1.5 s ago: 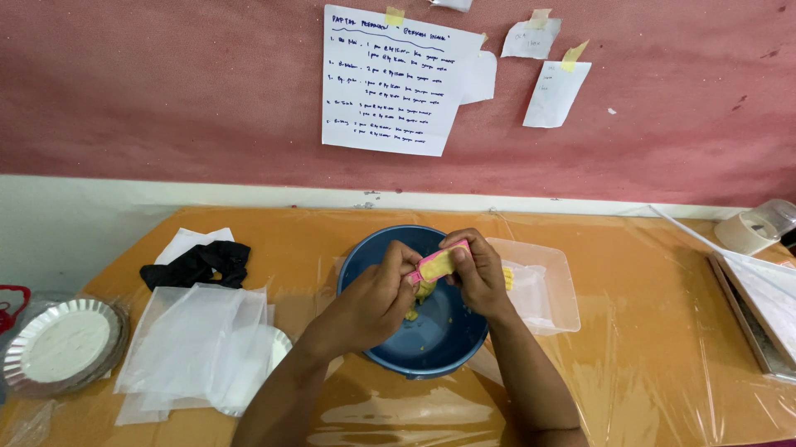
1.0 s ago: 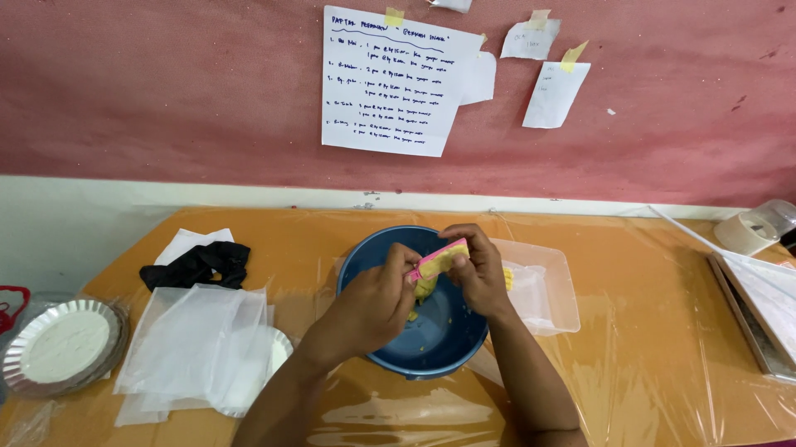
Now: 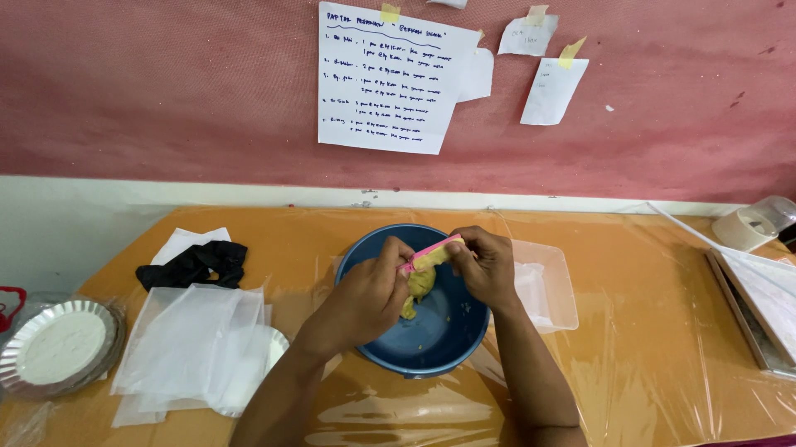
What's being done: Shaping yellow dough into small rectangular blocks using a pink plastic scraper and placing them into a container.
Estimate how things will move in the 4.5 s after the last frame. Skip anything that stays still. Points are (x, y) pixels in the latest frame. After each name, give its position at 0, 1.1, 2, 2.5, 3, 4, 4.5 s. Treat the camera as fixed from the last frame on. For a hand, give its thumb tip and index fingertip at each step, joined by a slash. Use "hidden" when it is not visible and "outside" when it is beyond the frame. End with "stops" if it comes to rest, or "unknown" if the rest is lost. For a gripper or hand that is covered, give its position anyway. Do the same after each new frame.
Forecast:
pink plastic scraper with yellow dough: (432, 255) (439, 261) (410, 246) (417, 272) (420, 275) (433, 264) (440, 261)
left hand: (399, 271)/(413, 266) (405, 271)/(418, 269) (374, 260)/(386, 256) (383, 279)/(391, 280) (386, 285)/(398, 283) (401, 272)/(410, 273) (405, 269)/(415, 270)
right hand: (448, 240)/(446, 248) (475, 234)/(459, 265) (440, 251)/(446, 253) (432, 284)/(435, 237) (428, 285)/(435, 256) (451, 256)/(431, 265) (487, 262)/(436, 265)

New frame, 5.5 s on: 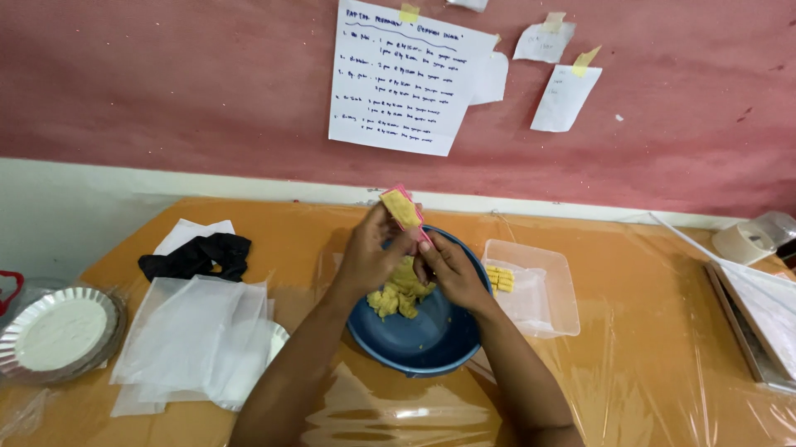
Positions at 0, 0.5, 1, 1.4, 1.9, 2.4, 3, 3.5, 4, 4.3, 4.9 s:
pink plastic scraper with yellow dough: (403, 211) (399, 217) (396, 222) (396, 223) (399, 225) (403, 228) (398, 232) (389, 220) (391, 226) (399, 225) (409, 242)
left hand: (419, 230)/(410, 202) (412, 222)/(412, 231) (413, 226)/(405, 247) (417, 235)/(412, 245) (415, 235)/(410, 213) (421, 243)/(406, 213) (409, 227)/(399, 220) (407, 226)/(390, 201) (393, 217)/(391, 208) (413, 241)/(395, 191) (405, 256)/(404, 202)
right hand: (423, 240)/(408, 256) (420, 249)/(406, 265) (419, 253)/(408, 273) (419, 254)/(412, 275) (427, 251)/(435, 286) (422, 249)/(427, 277) (421, 250)/(429, 280) (414, 246)/(418, 259) (416, 247)/(419, 262) (424, 245)/(421, 269) (414, 264)/(414, 216)

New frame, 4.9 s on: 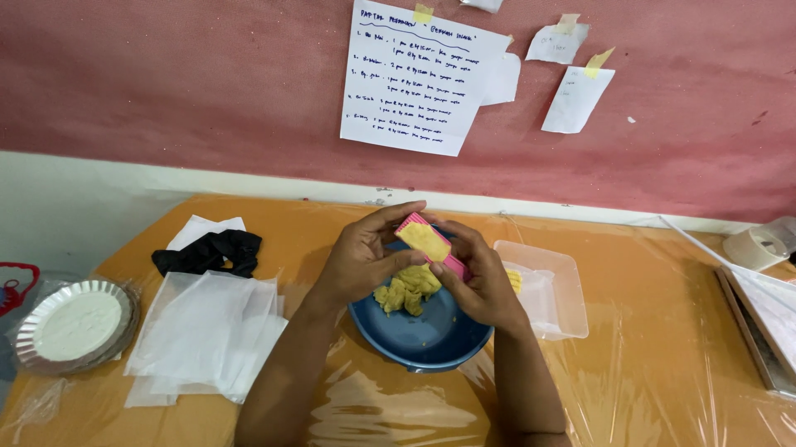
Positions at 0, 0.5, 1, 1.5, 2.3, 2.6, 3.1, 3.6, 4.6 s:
left hand: (422, 256)/(422, 202) (419, 260)/(425, 216) (416, 244)/(428, 209) (427, 258)/(422, 207) (432, 244)/(425, 227) (422, 238)/(421, 230) (423, 239)/(414, 228) (426, 242)/(420, 218) (415, 227)/(410, 212)
right hand: (431, 264)/(433, 216) (433, 271)/(434, 234) (443, 263)/(444, 233) (438, 261)/(440, 231) (435, 262)/(439, 243) (432, 265)/(435, 248) (439, 265)/(439, 250) (441, 262)/(439, 248) (434, 260)/(432, 242)

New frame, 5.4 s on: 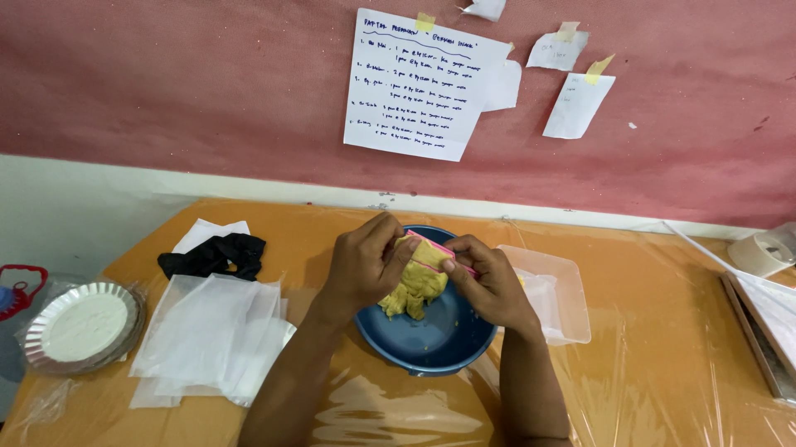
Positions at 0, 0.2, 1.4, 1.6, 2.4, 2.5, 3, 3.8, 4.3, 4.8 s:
pink plastic scraper with yellow dough: (430, 255) (431, 254) (485, 232) (496, 234) (456, 219) (435, 219) (422, 226) (426, 236) (431, 236) (434, 237)
left hand: (416, 237)/(399, 250) (415, 235)/(400, 254) (450, 264)/(428, 263) (448, 269)/(424, 266) (434, 238)/(446, 226) (434, 237)/(450, 223) (429, 227)/(421, 209) (426, 226)/(418, 217) stops
right hand: (448, 260)/(437, 256) (450, 261)/(439, 256) (502, 243)/(492, 234) (513, 245)/(504, 237) (484, 237)/(468, 223) (465, 239)/(453, 221) (452, 245)/(446, 227) (453, 248)/(443, 233) (461, 247)/(451, 233) (463, 248)/(452, 232)

